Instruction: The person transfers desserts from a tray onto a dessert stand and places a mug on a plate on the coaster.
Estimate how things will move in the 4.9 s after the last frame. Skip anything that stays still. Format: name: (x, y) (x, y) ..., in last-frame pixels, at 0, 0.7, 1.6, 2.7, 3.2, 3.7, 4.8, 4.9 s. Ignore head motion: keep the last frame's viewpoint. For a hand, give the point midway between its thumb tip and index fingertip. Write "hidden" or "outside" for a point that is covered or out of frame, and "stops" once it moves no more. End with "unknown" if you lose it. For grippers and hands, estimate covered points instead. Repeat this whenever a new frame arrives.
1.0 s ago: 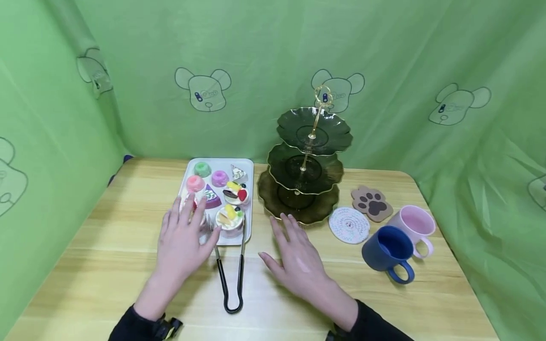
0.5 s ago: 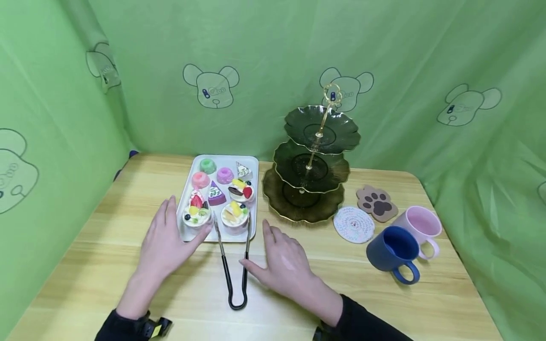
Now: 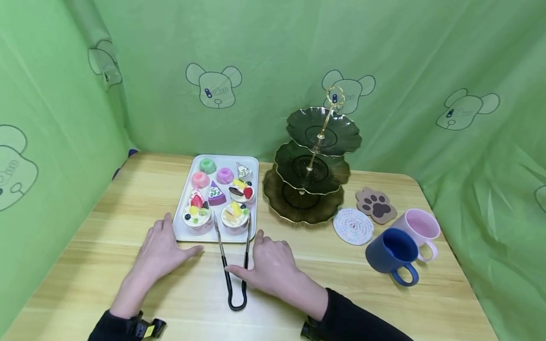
metal tongs with black handles: (235, 259) (235, 259) (253, 253) (264, 242) (264, 241) (269, 238) (313, 229) (316, 229)
cupcake with yellow fruit topping: (235, 216) (235, 216) (235, 216) (235, 216) (235, 217) (239, 215) (280, 197) (283, 197)
right hand: (247, 248) (240, 261) (261, 264) (272, 254) (272, 250) (278, 247) (321, 240) (324, 240)

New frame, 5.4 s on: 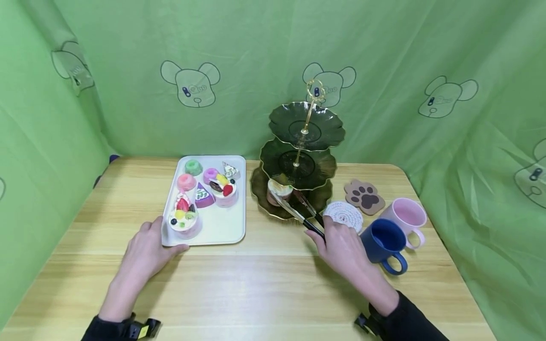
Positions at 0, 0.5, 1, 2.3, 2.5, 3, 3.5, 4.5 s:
metal tongs with black handles: (309, 217) (305, 212) (299, 205) (311, 224) (308, 228) (285, 228) (265, 221) (250, 212)
right hand: (318, 232) (315, 226) (309, 218) (319, 235) (315, 239) (293, 237) (274, 230) (258, 220)

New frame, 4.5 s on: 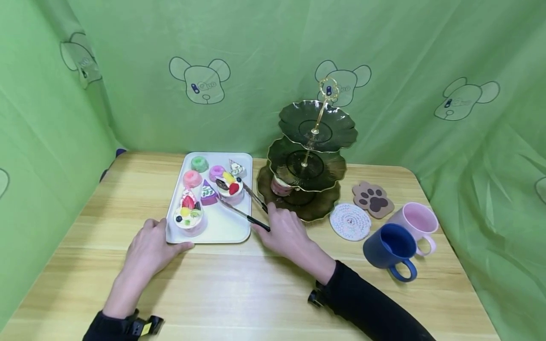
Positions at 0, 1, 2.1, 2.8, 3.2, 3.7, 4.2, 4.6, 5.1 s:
metal tongs with black handles: (256, 212) (258, 209) (291, 219) (321, 226) (333, 225) (341, 215) (339, 205) stops
cupcake with strawberry and chocolate topping: (229, 187) (230, 186) (258, 190) (290, 197) (305, 198) (317, 192) (319, 186) (318, 182) (317, 181)
right hand: (264, 220) (265, 218) (298, 228) (329, 234) (342, 234) (350, 227) (349, 220) (349, 216) (348, 212)

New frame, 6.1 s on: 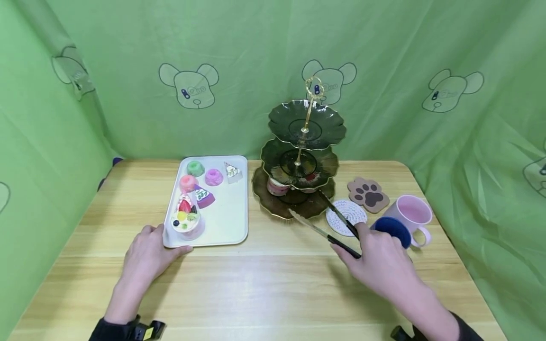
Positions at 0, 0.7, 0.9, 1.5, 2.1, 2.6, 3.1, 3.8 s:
metal tongs with black handles: (338, 230) (278, 237) (264, 236) (231, 240) (219, 235) (219, 236) (237, 233) (293, 225)
cupcake with strawberry, kiwi and blueberry: (185, 221) (185, 221) (185, 221) (185, 221) (185, 219) (186, 220) (199, 214) (258, 199)
right hand: (346, 241) (288, 247) (275, 246) (244, 251) (231, 244) (231, 243) (248, 240) (303, 237)

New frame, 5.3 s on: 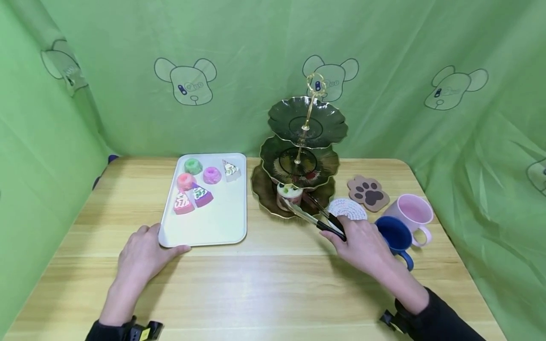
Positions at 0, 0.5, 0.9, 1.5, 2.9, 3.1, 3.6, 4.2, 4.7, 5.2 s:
metal tongs with black handles: (322, 220) (328, 221) (337, 233) (278, 226) (227, 209) (227, 209) (232, 210) (258, 202) (306, 191) (340, 197)
purple cake slice: (201, 195) (201, 195) (201, 195) (201, 195) (201, 194) (201, 194) (205, 193) (223, 178) (270, 160) (306, 166)
right hand: (332, 230) (337, 229) (347, 248) (287, 228) (235, 217) (235, 217) (240, 217) (265, 205) (311, 194) (344, 199)

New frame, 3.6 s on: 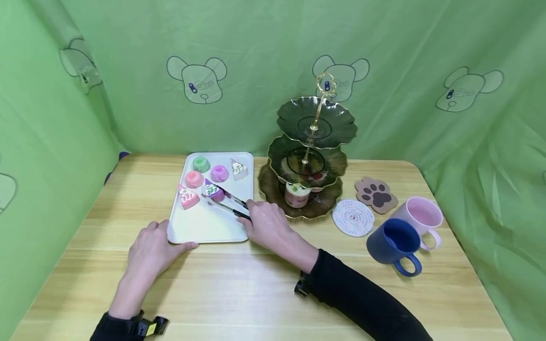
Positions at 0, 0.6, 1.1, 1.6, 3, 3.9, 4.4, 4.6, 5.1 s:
metal tongs with black handles: (239, 208) (266, 201) (314, 191) (348, 198) (348, 174) (365, 183) (326, 213) (295, 216) (251, 214)
purple cake slice: (212, 191) (231, 176) (278, 160) (313, 166) (323, 153) stops
right hand: (247, 216) (273, 204) (319, 195) (352, 200) (355, 181) (371, 197) (333, 218) (302, 218) (260, 218)

